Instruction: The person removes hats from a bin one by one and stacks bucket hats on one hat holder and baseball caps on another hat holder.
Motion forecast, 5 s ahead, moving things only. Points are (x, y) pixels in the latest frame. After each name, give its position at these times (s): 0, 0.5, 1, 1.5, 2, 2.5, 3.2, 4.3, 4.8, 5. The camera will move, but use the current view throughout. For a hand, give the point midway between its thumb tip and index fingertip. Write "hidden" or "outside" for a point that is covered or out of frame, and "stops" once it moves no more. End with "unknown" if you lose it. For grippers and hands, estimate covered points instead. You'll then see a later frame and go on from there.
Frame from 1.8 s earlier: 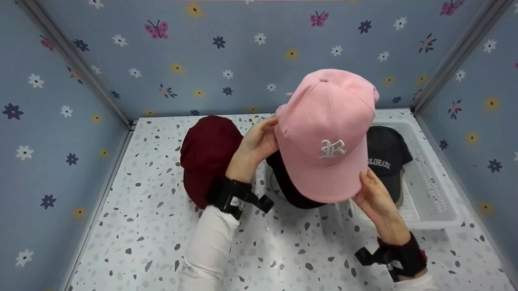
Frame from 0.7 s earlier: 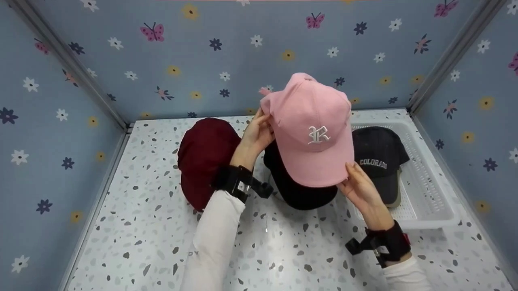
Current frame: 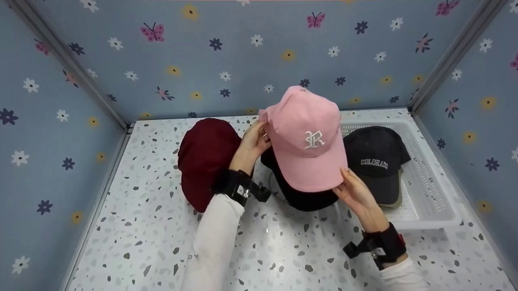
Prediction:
pink baseball cap with white letter: (306, 137) (304, 143) (304, 148) (303, 150) (302, 155) (302, 157) stops
left hand: (262, 114) (262, 120) (263, 129) (263, 133) (264, 139) (264, 144) (261, 147) (264, 143) (263, 138) (262, 135)
right hand: (334, 163) (333, 167) (331, 170) (330, 173) (330, 179) (329, 183) (333, 175) (322, 129) (323, 128) (325, 133)

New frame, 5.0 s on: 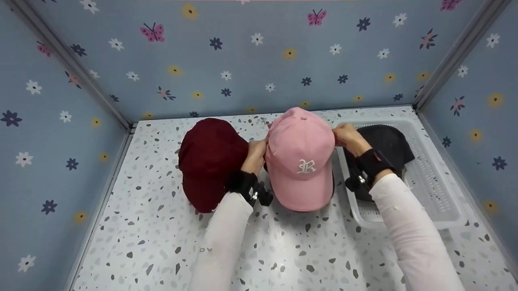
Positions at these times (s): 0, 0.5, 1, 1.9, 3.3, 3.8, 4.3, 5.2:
left hand: (264, 134) (261, 146) (263, 146) (264, 144) (259, 142) (259, 141) (266, 145) (339, 186)
right hand: (326, 132) (320, 141) (322, 142) (321, 144) (323, 137) (326, 136) (337, 132) (364, 130)

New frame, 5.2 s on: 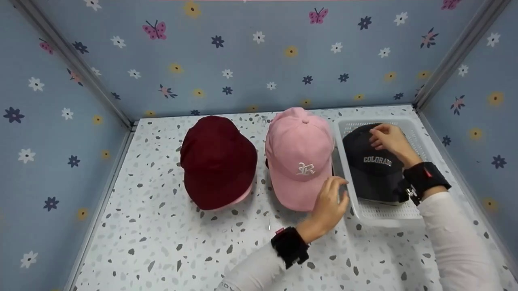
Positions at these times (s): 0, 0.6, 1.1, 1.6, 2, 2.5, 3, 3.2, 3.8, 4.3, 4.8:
dark gray Colorado baseball cap: (376, 162) (376, 162) (373, 159) (374, 159) (374, 164) (374, 162) (375, 156) (376, 153) (379, 147) (381, 140) (380, 138)
left hand: (340, 183) (346, 190) (350, 195) (351, 197) (350, 197) (350, 197) (351, 198) (351, 198) (346, 194) (344, 187) (341, 180)
right hand: (365, 128) (383, 122) (384, 124) (384, 131) (381, 137) (382, 134) (387, 126) (391, 123) (396, 117) (400, 113) (405, 111)

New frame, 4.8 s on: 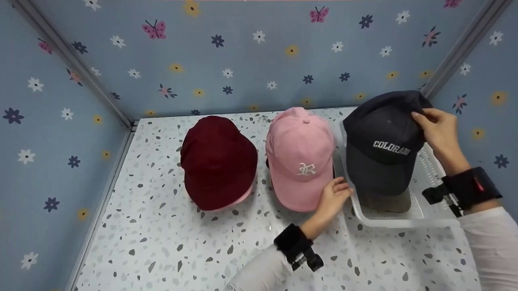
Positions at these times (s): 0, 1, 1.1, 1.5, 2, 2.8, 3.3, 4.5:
dark gray Colorado baseball cap: (384, 141) (378, 142) (376, 141) (370, 140) (361, 136) (338, 123) (327, 118) (319, 122)
left hand: (342, 180) (339, 172) (340, 173) (333, 173) (323, 170) (302, 161) (295, 160) (288, 160)
right hand: (407, 110) (409, 109) (408, 109) (403, 109) (401, 103) (391, 117) (368, 133) (348, 149)

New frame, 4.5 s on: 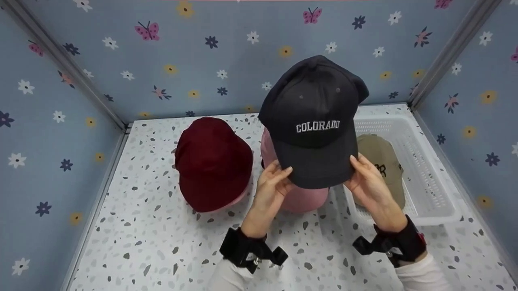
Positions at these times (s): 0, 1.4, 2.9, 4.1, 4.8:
dark gray Colorado baseball cap: (313, 122) (308, 125) (300, 141) (299, 151) (297, 157)
left hand: (283, 160) (255, 100) unknown
right hand: (342, 149) (339, 150) (328, 165) (324, 177) (322, 183)

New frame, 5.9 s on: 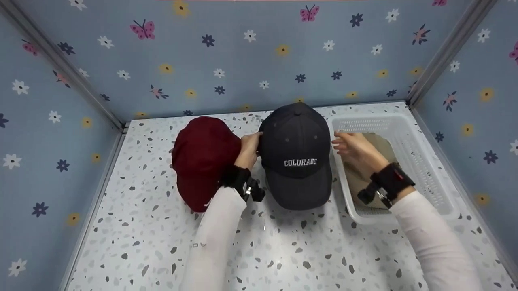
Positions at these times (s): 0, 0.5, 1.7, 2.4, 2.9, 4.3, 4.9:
left hand: (259, 131) (256, 127) (254, 132) (256, 137) (253, 139) (252, 131) (311, 154)
right hand: (329, 131) (321, 128) (322, 133) (321, 139) (316, 137) (337, 133) (356, 133)

